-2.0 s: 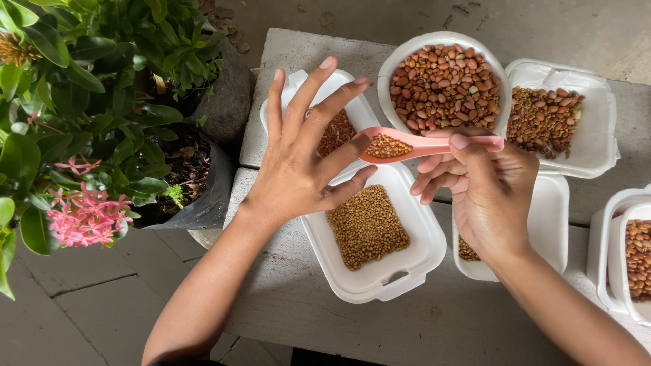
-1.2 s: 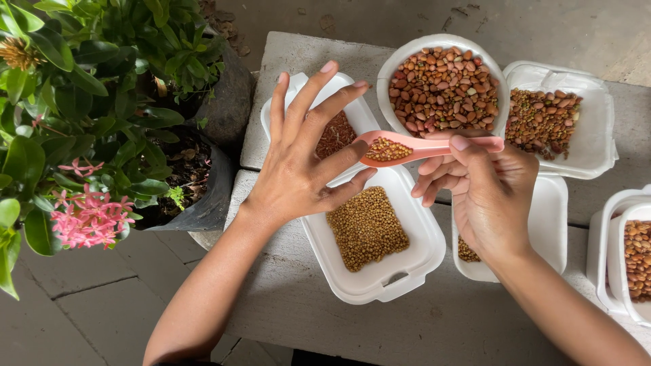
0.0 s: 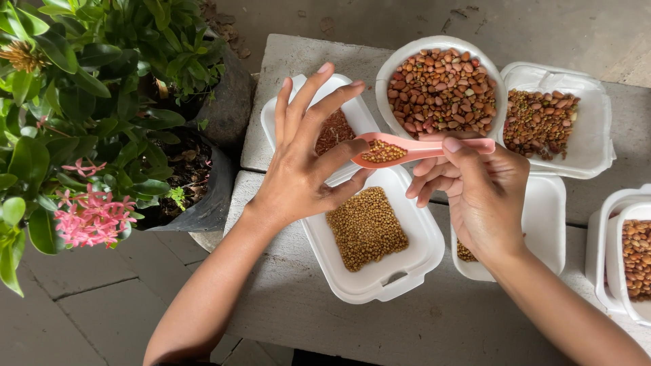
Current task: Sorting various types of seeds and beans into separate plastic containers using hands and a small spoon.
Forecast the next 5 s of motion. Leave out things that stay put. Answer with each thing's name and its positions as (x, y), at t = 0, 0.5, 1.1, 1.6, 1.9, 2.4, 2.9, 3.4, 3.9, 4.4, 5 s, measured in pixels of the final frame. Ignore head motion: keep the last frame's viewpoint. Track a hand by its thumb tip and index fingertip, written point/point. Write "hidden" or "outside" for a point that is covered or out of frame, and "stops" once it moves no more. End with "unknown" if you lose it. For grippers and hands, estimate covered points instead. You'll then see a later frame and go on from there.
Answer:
pink plastic spoon: (414, 149) (415, 149) (420, 137) (417, 143) (413, 149) (411, 149) (414, 143) (413, 152) (413, 158) stops
left hand: (369, 161)/(369, 150) (368, 160)/(360, 153) (369, 150)/(360, 137) (375, 161)/(368, 145) (374, 165)/(367, 151) (369, 161)/(363, 153) (373, 163)/(356, 142) (371, 168)/(371, 153) (378, 173)/(367, 168) (373, 168)/(366, 168) (375, 171)/(362, 177)

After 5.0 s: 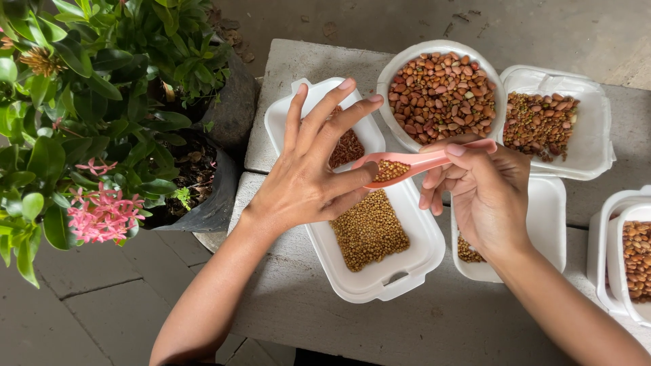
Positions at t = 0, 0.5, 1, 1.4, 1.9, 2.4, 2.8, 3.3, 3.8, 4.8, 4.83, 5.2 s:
pink plastic spoon: (417, 163) (420, 160) (425, 146) (423, 149) (425, 144) (420, 149) (418, 150) stops
left hand: (376, 172)/(364, 178) (375, 173)/(363, 175) (370, 164)/(348, 146) (377, 170)/(368, 159) (366, 154)/(342, 157) (377, 175)/(375, 150) (379, 177)/(377, 150) (382, 179)/(369, 162) (387, 185)/(365, 164) (387, 191)/(369, 166) (387, 191)/(368, 165) (381, 188)/(358, 166)
right hand: (451, 151)/(430, 152) (455, 148)/(429, 148) (459, 139)/(437, 140) (458, 141)/(437, 142) (457, 136)/(436, 139) (456, 140)/(430, 140) (454, 142)/(428, 140) (452, 144)/(426, 142) stops

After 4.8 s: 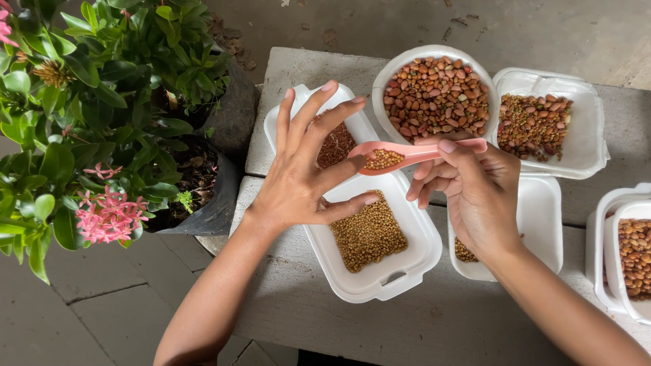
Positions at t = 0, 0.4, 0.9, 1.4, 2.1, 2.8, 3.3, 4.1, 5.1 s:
pink plastic spoon: (411, 154) (409, 154) (411, 154) (410, 157) (410, 157) (435, 182) stops
left hand: (382, 191)/(364, 167) (376, 188)/(355, 167) (379, 187)/(367, 159) (381, 186)/(365, 163) (381, 190)/(368, 164) (395, 215)/(380, 196) (395, 220)/(387, 199) (395, 217)/(382, 204) (398, 223)/(383, 204)
right hand: (442, 143)/(418, 143) (441, 144)/(417, 144) (445, 146)/(419, 142) (444, 148)/(418, 144) (444, 149)/(418, 145) (475, 178)/(448, 169) stops

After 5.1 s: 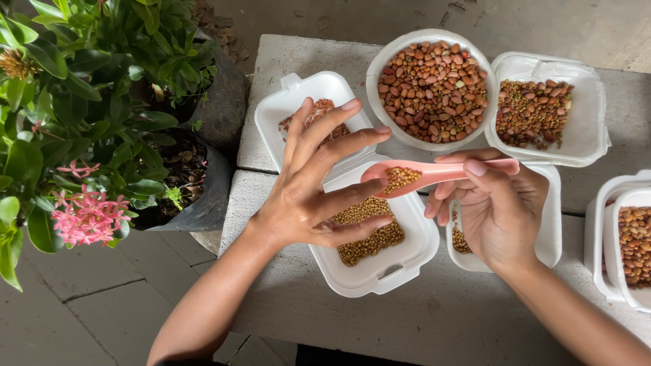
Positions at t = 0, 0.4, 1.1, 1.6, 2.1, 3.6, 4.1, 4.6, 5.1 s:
pink plastic spoon: (430, 173) (431, 173) (426, 170) (423, 151) (411, 135) (426, 165) (425, 165) stops
left hand: (394, 218)/(379, 198) (395, 217)/(371, 196) (383, 218)/(370, 195) (378, 192)/(359, 176) (359, 163)/(339, 150) (365, 194)/(383, 178) (362, 195)/(382, 190) (359, 195)/(379, 182) (354, 199)/(375, 188)
right hand: (471, 169)/(444, 162) (472, 169)/(444, 159) (468, 163)/(443, 164) (462, 144)/(434, 140) (442, 127)/(419, 131) (468, 164)/(442, 156) (466, 165)/(442, 160) stops

